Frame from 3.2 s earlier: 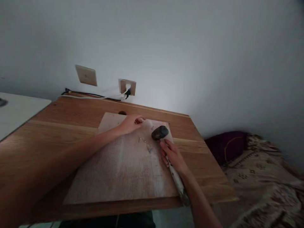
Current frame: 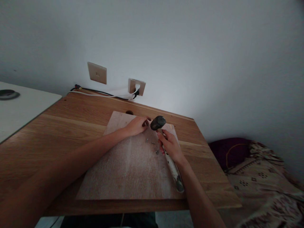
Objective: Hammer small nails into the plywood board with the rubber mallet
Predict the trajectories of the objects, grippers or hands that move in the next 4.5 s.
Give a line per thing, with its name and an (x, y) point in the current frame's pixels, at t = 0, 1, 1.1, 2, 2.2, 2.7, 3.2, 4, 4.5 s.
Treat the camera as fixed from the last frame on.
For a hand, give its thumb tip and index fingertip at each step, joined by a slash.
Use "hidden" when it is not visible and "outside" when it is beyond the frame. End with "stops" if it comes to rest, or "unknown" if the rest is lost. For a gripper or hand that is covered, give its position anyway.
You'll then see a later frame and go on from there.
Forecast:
black rubber mallet with white handle: (166, 151) (176, 164) (176, 163) (169, 156) (161, 145) (159, 145) (177, 160) (168, 159) (156, 143)
left hand: (146, 126)/(151, 123) (146, 142)/(149, 143) (144, 139)/(148, 142) (141, 125)/(145, 124) (140, 126)/(146, 119) (140, 125)/(146, 119) (153, 140)/(154, 145) (137, 125)/(139, 126) (136, 125)/(139, 123)
right hand: (156, 133)/(158, 137) (166, 145)/(166, 149) (166, 145)/(166, 149) (160, 137)/(159, 140) (150, 127)/(152, 131) (149, 128)/(151, 132) (167, 141)/(167, 144) (157, 141)/(160, 146) (144, 127)/(147, 131)

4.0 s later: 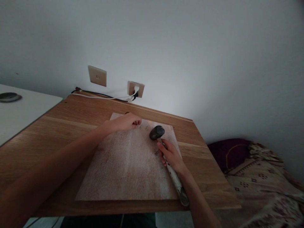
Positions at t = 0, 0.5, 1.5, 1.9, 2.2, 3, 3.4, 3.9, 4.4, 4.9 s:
black rubber mallet with white handle: (167, 160) (155, 144) (164, 151) (175, 163) (175, 163) (162, 151) (146, 143) (165, 148) (182, 176) (178, 173)
left hand: (136, 126)/(138, 127) (135, 127)/(138, 124) (141, 126)/(146, 119) (159, 154)/(157, 156) (142, 126)/(143, 127) (131, 124)/(135, 121) (129, 125)/(134, 117) (135, 125)/(137, 123) (165, 158)/(162, 161) (126, 124)/(126, 124)
right hand: (156, 142)/(158, 147) (143, 128)/(145, 133) (153, 134)/(154, 137) (164, 144)/(166, 148) (165, 144)/(165, 146) (151, 133)/(151, 136) (133, 127)/(137, 132) (155, 129)/(156, 132) (172, 154)/(174, 160) (168, 154)/(171, 160)

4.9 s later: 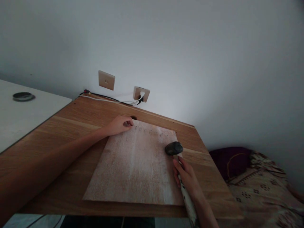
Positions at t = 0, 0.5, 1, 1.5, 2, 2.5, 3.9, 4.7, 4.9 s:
black rubber mallet with white handle: (181, 179) (160, 160) (145, 145) (150, 151) (152, 153) (152, 153) (146, 155) (156, 163) (156, 163)
plywood board: (140, 161) (140, 161) (140, 161) (140, 161) (140, 161) (151, 163) (135, 166) stops
left hand: (131, 127)/(131, 127) (131, 128)/(132, 127) (131, 128)/(134, 120) (131, 128)/(134, 121) (131, 130)/(133, 121) (126, 138)/(132, 118) (128, 133)/(131, 125) (123, 128)/(126, 131) (134, 120)/(132, 121)
right hand: (172, 159)/(174, 165) (149, 141)/(151, 145) (134, 129)/(136, 133) (145, 131)/(144, 133) (165, 157)/(162, 157) (175, 183)/(175, 172) (164, 151)/(165, 141) (162, 133)/(161, 135) (169, 123)/(165, 126)

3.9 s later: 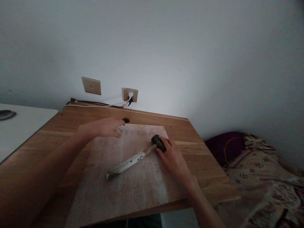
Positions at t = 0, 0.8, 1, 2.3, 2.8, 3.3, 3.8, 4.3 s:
black rubber mallet with white handle: (142, 155) (152, 161) stops
left hand: (121, 136)/(124, 128) (115, 131)/(118, 135) (125, 122)/(124, 124) (128, 132)/(125, 134) (129, 129)/(126, 134) (127, 115)/(124, 121) (128, 121)/(130, 120) (130, 120)/(129, 122)
right hand: (159, 148)/(158, 138) (156, 131)/(155, 133) (160, 120)/(157, 123) (148, 123)/(149, 127) (137, 131)/(139, 133) (130, 130)/(135, 136) (129, 117)/(131, 122) (129, 111)/(126, 113)

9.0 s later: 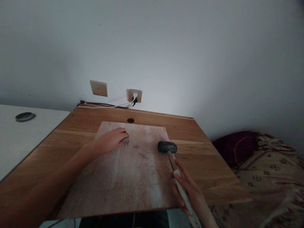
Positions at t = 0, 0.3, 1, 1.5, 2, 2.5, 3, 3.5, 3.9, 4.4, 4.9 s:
black rubber mallet with white handle: (177, 177) (178, 170) (175, 161) (178, 161) (177, 158) (178, 156) (176, 157) (179, 161) (179, 162) (179, 162) (171, 154)
left hand: (124, 140)/(128, 141) (132, 148)/(136, 150) (153, 133)/(157, 133) (153, 134)/(157, 134) (156, 135)/(160, 132) (157, 137)/(160, 132) (157, 136)/(160, 130) (133, 148)/(141, 153) (147, 135)/(150, 136) (150, 135)/(152, 136) (150, 135)/(153, 130)
right hand: (175, 173)/(175, 160) (171, 168)/(172, 154) (170, 154)/(166, 148) (169, 152)/(168, 151) (169, 146)/(166, 145) (170, 144)/(167, 142) (167, 144)/(165, 143) (170, 148)/(167, 150) (169, 148)/(167, 150) (170, 148)/(167, 150) (160, 142)/(157, 141)

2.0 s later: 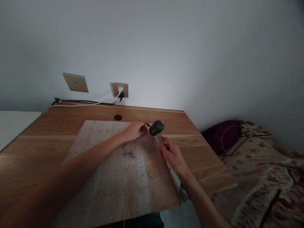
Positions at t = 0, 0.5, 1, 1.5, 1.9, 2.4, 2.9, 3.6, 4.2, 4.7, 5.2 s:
black rubber mallet with white handle: (167, 155) (168, 152) (166, 154) (169, 158) (169, 158) (169, 158) (160, 151) (169, 159) (173, 168) (169, 166) (155, 149)
left hand: (146, 132)/(150, 128) (147, 133)/(150, 128) (147, 133)/(150, 127) (120, 149)/(129, 153) (135, 134)/(138, 134) (139, 132)/(141, 133) (139, 133)/(143, 127) (123, 158)/(126, 162) (133, 129)/(135, 128) (132, 132)/(134, 133) (133, 132)/(134, 132)
right hand: (158, 143)/(156, 142) (159, 141)/(157, 138) (157, 141)/(154, 140) (160, 145)/(158, 147) (159, 145)/(157, 146) (160, 145)/(157, 146) (149, 140)/(146, 139) (159, 146)/(156, 147) (162, 153)/(158, 152) (159, 152)/(156, 152) (144, 138)/(142, 138)

